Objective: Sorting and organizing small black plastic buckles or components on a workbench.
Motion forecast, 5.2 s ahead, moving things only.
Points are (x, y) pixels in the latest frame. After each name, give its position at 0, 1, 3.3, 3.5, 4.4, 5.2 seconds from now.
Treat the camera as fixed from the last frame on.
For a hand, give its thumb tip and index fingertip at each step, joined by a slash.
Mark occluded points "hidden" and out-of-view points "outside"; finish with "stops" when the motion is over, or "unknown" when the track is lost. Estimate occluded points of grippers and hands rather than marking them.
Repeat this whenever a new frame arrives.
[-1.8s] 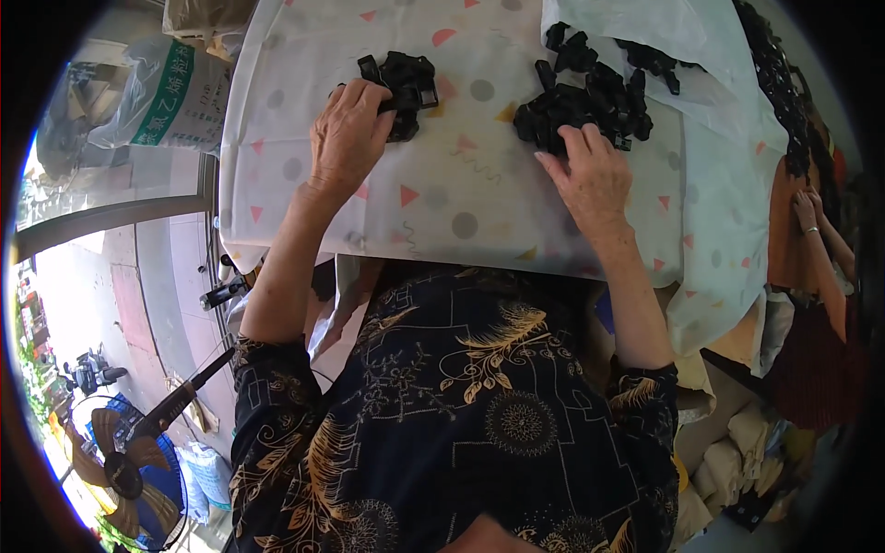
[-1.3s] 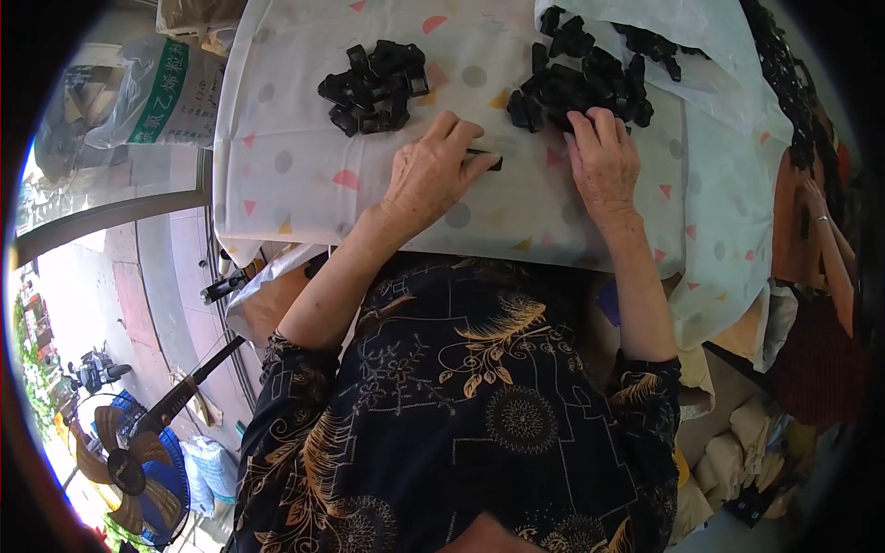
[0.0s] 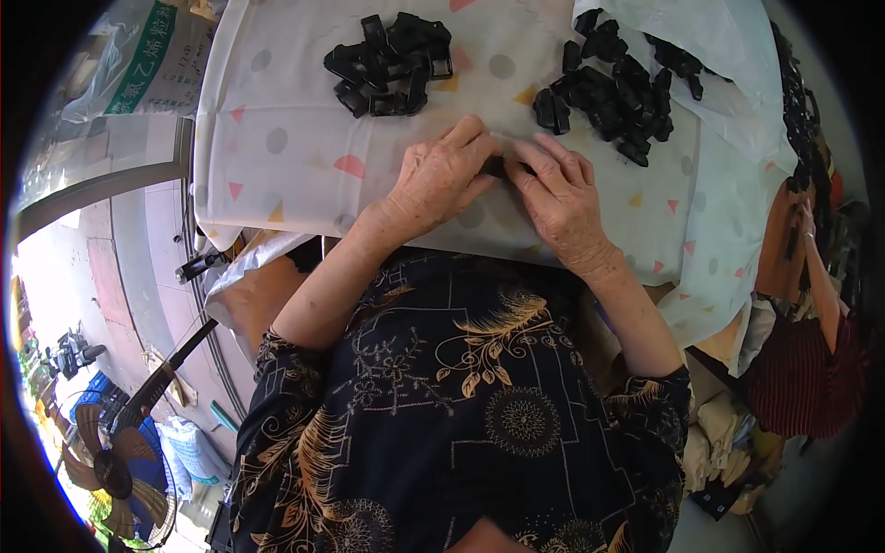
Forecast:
black plastic buckle: (494, 166) (542, 186) stops
black plastic buckle: hidden (467, 94) (529, 146) (547, 150) stops
black plastic buckle: hidden hidden (441, 92) (452, 93) (528, 108) (522, 111)
left hand: (486, 178)/(492, 152) (456, 109)/(445, 100) (517, 160)/(520, 132) (478, 119)/(467, 96) (503, 111)/(521, 91) (509, 131)/(532, 82)
right hand: (528, 183)/(513, 160) (550, 126)/(551, 111) (554, 162)/(542, 144) (554, 150)/(551, 125) (565, 114)/(566, 92) (548, 127)/(539, 108)

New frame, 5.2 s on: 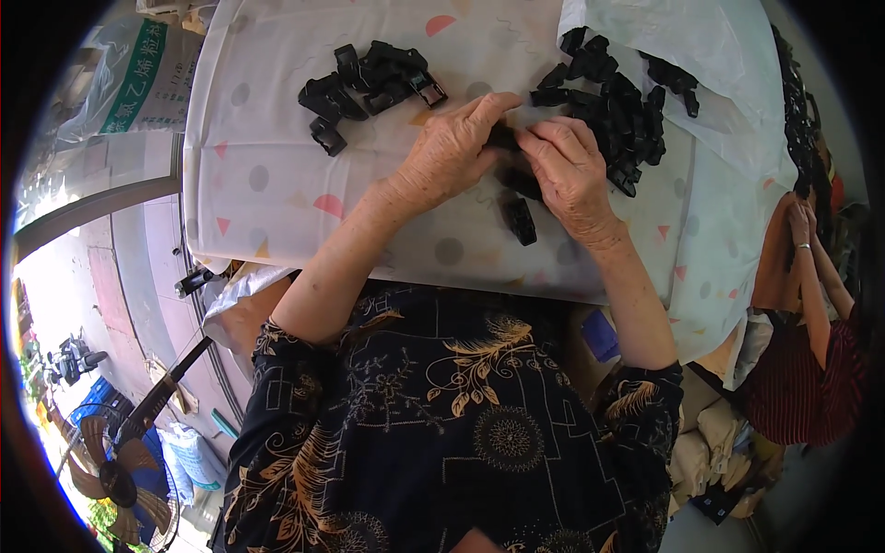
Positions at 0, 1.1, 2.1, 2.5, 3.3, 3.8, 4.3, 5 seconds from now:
black plastic buckle: (503, 137) (450, 183) stops
black plastic buckle: (427, 90) hidden (485, 95) (487, 93) (429, 170) stops
black plastic buckle: hidden hidden hidden hidden (414, 56) (481, 90) (487, 105) (463, 97)
left hand: (494, 153)/(516, 102) (458, 109)/(489, 99) (484, 117)/(500, 64) (479, 93)/(496, 50) (400, 53)/(412, 30) (475, 94)/(480, 71) (470, 120)/(474, 91) (459, 112)/(465, 85)
right hand: (534, 148)/(523, 130) (560, 97)/(554, 77) (530, 115)/(509, 89) (517, 94)/(497, 69) (551, 84)/(528, 55) (534, 111)/(524, 93) (527, 102)/(520, 84) (501, 126)/(486, 106)

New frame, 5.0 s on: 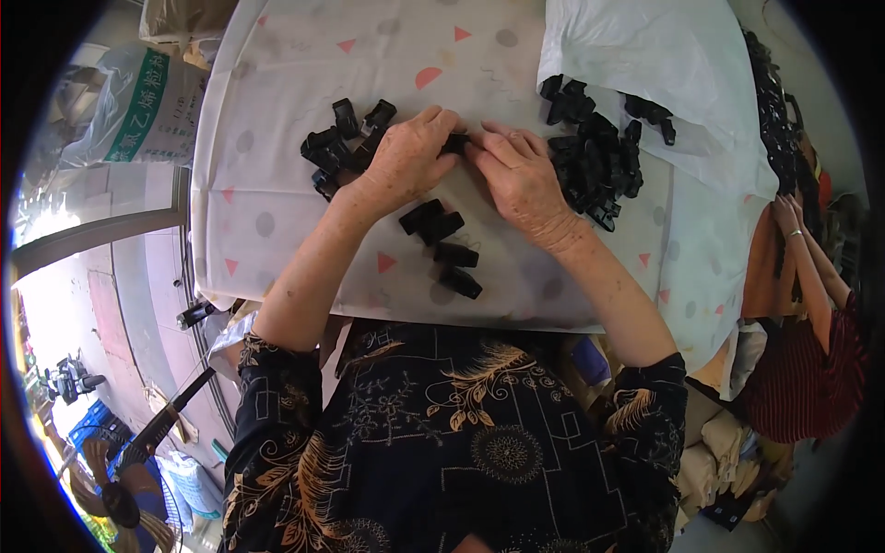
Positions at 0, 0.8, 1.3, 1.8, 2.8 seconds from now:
black plastic buckle: (455, 144) (480, 144) stops
black plastic buckle: (379, 118) (487, 81) (485, 99) (477, 107) (477, 99)
black plastic buckle insert: hidden hidden (527, 100) (498, 118) hidden
left hand: (452, 155)/(457, 129) (474, 83)/(481, 57) (463, 118)/(469, 91) (467, 126)/(475, 100) (475, 117)/(476, 70)
right hand: (491, 168)/(477, 149) (560, 117)/(541, 97) (525, 113)/(520, 86) (505, 126)/(496, 104) (496, 115)/(487, 90)

